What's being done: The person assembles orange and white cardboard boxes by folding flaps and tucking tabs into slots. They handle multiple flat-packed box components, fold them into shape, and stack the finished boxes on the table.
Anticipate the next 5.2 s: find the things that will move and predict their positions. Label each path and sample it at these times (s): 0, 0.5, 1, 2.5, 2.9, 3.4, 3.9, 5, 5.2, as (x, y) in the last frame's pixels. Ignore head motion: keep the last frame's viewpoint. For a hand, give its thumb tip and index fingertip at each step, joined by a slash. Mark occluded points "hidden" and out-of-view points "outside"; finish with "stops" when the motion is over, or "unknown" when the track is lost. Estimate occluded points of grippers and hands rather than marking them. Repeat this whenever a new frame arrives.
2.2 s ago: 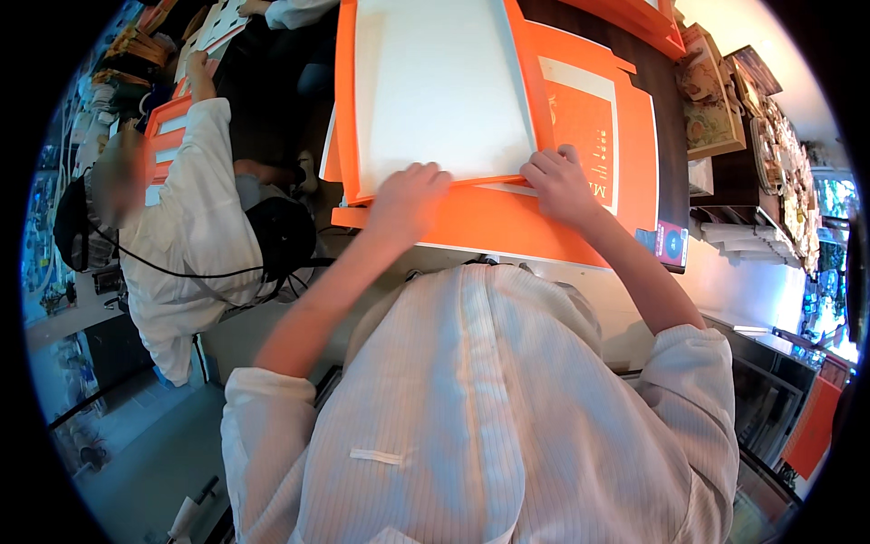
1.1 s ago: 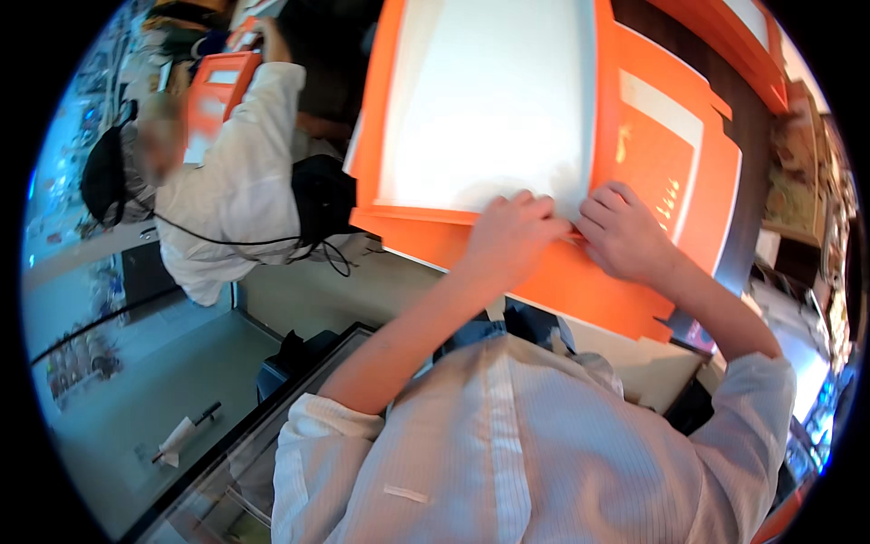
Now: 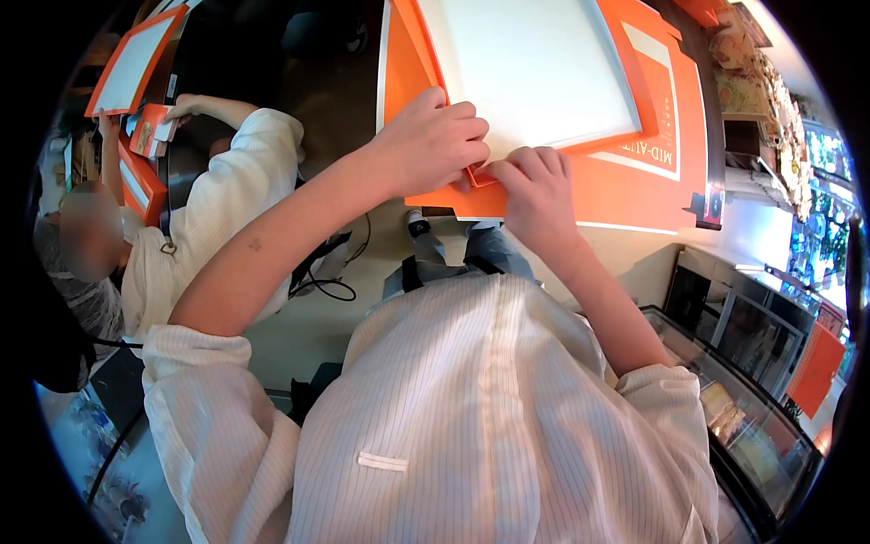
orange cardboard box tray with white interior: (527, 65) (534, 88) (531, 78) (551, 90) (566, 97) (559, 150) (578, 138) (591, 92) (588, 92)
left hand: (461, 177)/(462, 163) (462, 186)/(460, 179) (463, 185)/(461, 176) (365, 39)/(388, 27) (434, 63)/(452, 65) (427, 199)/(439, 183) (427, 203)/(435, 201) (477, 186)/(489, 172) (477, 190)/(487, 174)
right hand: (506, 182)/(494, 178) (498, 186)/(495, 186) (500, 189)/(493, 181) (620, 202)/(622, 197) (639, 204)/(643, 198) (645, 237)/(636, 223) (631, 274)/(625, 267) (667, 207)/(663, 193) (664, 206)/(660, 191)

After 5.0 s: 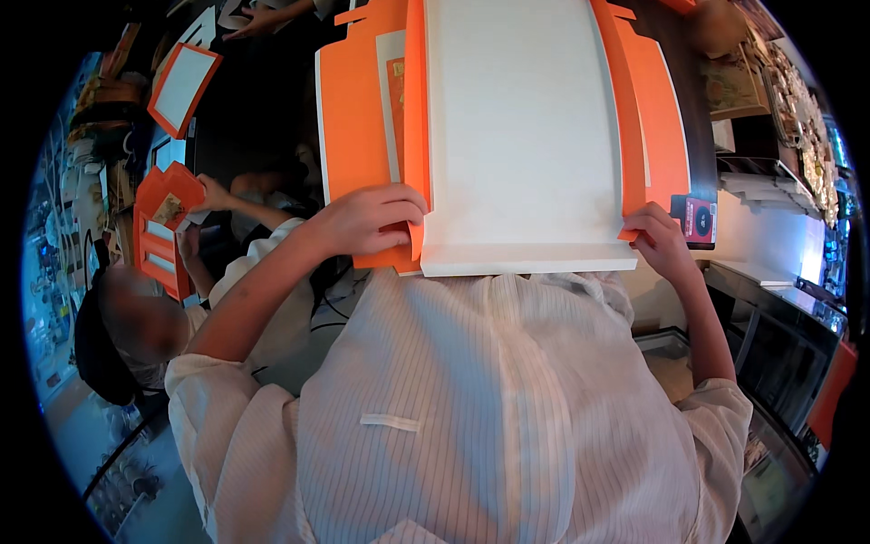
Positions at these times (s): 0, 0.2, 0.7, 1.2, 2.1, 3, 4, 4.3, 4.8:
orange cardboard box tray with white interior: (523, 125) (521, 126) (519, 124) (520, 131) (517, 133) (500, 73) (489, 58) (485, 59) (477, 62)
left hand: (406, 236)/(411, 225) (405, 240)/(407, 227) (394, 237)/(391, 231) (425, 204)/(416, 192) (408, 254)/(408, 245) (406, 193)/(400, 161) (417, 162)/(410, 157) (443, 186)/(442, 180) (437, 183)/(447, 175)
right hand: (637, 237)/(628, 222) (635, 235)/(625, 219) (635, 236)/(627, 221) (629, 236)/(620, 224) (625, 263)/(614, 248) (607, 190)/(617, 150) (600, 170)/(597, 151) (600, 170)/(593, 154) (601, 167)/(604, 144)

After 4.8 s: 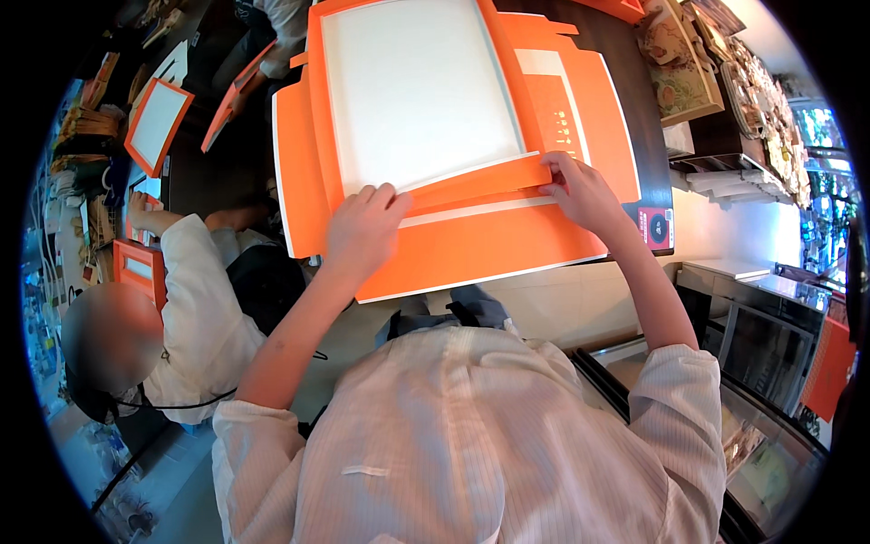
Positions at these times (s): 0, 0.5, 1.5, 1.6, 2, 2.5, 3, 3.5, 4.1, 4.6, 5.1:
orange cardboard box tray with white interior: (419, 98) (411, 103) (432, 88) (431, 89) (447, 88) (461, 97) (468, 88) (472, 89) (466, 101) (456, 95) (447, 79)
left hand: (387, 218)/(395, 211) (458, 206)/(463, 205) (503, 205)/(514, 186) (504, 206)/(515, 185) (492, 218)/(502, 190) (492, 223)/(499, 196) (500, 217)/(501, 189) (499, 219)/(505, 195) (492, 218)/(498, 216) (493, 183)/(493, 181) (506, 183)/(500, 182)
right hand: (548, 188)/(549, 164) (535, 194)/(537, 164) (538, 188)/(530, 175) (540, 191)/(534, 176) (535, 231)/(535, 212) (536, 221)/(534, 210) (528, 216)/(519, 187) (522, 217)/(517, 190) (504, 224)/(512, 217) (501, 222)/(512, 208) (510, 214)/(508, 193)

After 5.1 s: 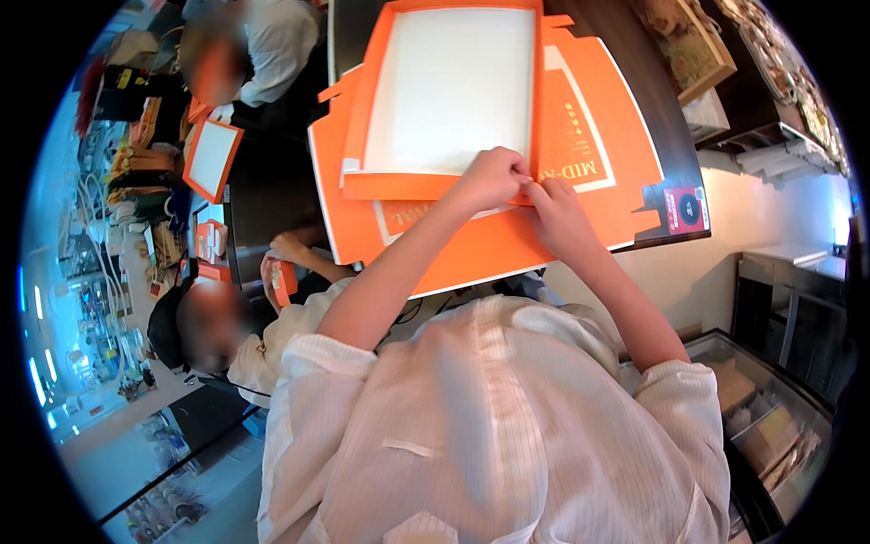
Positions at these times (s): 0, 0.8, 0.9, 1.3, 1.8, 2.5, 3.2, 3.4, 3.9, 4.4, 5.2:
orange cardboard box tray with white interior: (453, 92) (437, 100) (440, 99) (440, 95) (445, 95) (436, 100) (437, 104) (436, 104) (435, 106) (443, 103) (455, 132)
left hand: (525, 182)/(521, 181) (376, 198)/(369, 160) (380, 198)/(375, 163) (370, 183)/(370, 167) (371, 176)/(368, 169) (378, 199)/(374, 192) (447, 209)/(447, 200) (499, 204)/(511, 186) (507, 213)/(514, 183) (495, 210)/(501, 183) (464, 227)/(478, 221)
right hand: (532, 211)/(527, 191) (543, 206)/(553, 176) (548, 203)/(558, 170) (549, 200)/(565, 162) (539, 204)/(558, 177) (525, 204)/(529, 192) (534, 209)/(545, 184) (534, 212)/(540, 186) (535, 219)/(536, 202) (535, 197)/(532, 196) (524, 221)/(518, 225)

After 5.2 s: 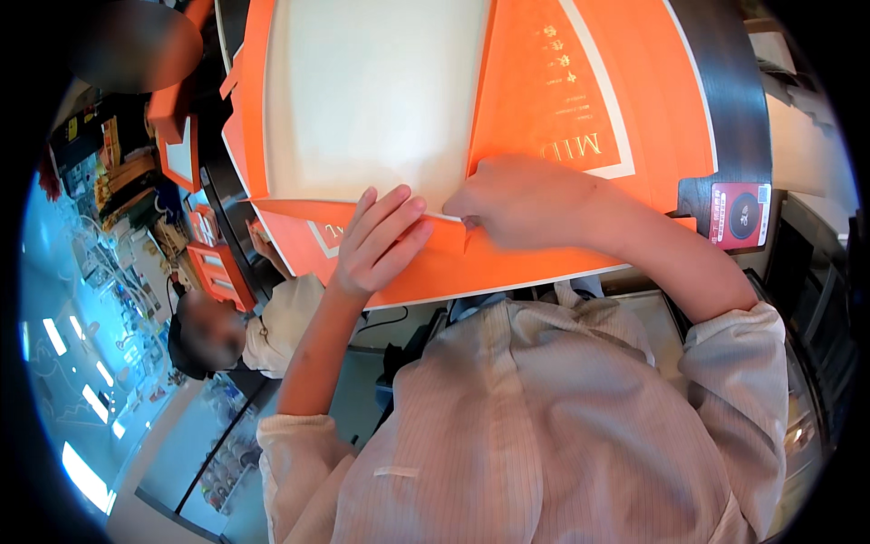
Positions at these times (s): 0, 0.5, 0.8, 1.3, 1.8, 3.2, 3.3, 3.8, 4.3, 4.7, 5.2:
orange cardboard box tray with white interior: (372, 98) (361, 86) (360, 70) (366, 59) (355, 63) (341, 85) (343, 81) (326, 104) (336, 121) (343, 127) (336, 129)
left hand: (412, 224)/(422, 226) (442, 223)/(439, 207) (307, 223)/(258, 214) (327, 208)/(316, 182) (324, 214)/(323, 191) (325, 217)/(326, 215) (325, 214)/(327, 213) (426, 230)/(432, 229) (424, 241)/(431, 241) (420, 245)/(424, 242) (339, 244)/(333, 243)
right hand: (489, 217)/(481, 221) (490, 232)/(474, 198) (494, 242)/(494, 203) (546, 218)/(537, 178) (539, 212)/(556, 192) (507, 203)/(509, 207) (512, 199)/(511, 200) (467, 235)/(461, 234) (461, 230)/(455, 228) (470, 238)/(459, 239) (493, 243)/(494, 240)

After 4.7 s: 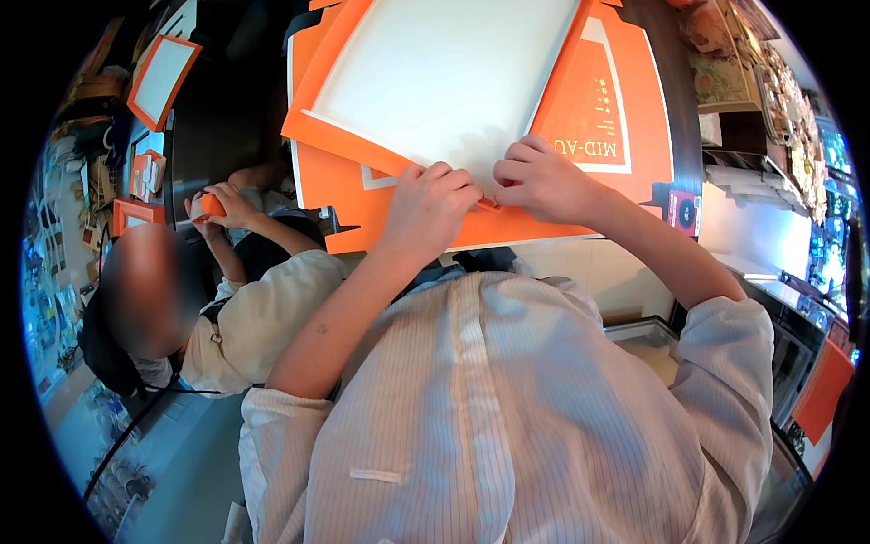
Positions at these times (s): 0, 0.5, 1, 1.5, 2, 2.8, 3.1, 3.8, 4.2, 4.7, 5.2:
flat orange printed box blank: (578, 106) (578, 106) (578, 106) (578, 106) (578, 106) (578, 106) (578, 106) (578, 106) (453, 102) (472, 39) hidden
left hand: (464, 200)/(468, 199) (375, 185)/(371, 180) (397, 210)/(398, 191) (401, 220)/(396, 209) (403, 224)/(402, 207) (464, 184)/(460, 132) (478, 230)/(461, 182) (408, 184)/(355, 144) (314, 166)/(302, 158) (256, 138)/(288, 116) (315, 114)/(277, 66)
right hand: (510, 201)/(507, 197) (530, 207)/(534, 204) (499, 199)/(490, 197) (436, 216)/(433, 216) (439, 223)/(434, 220) (717, 10)/(737, 19) unknown

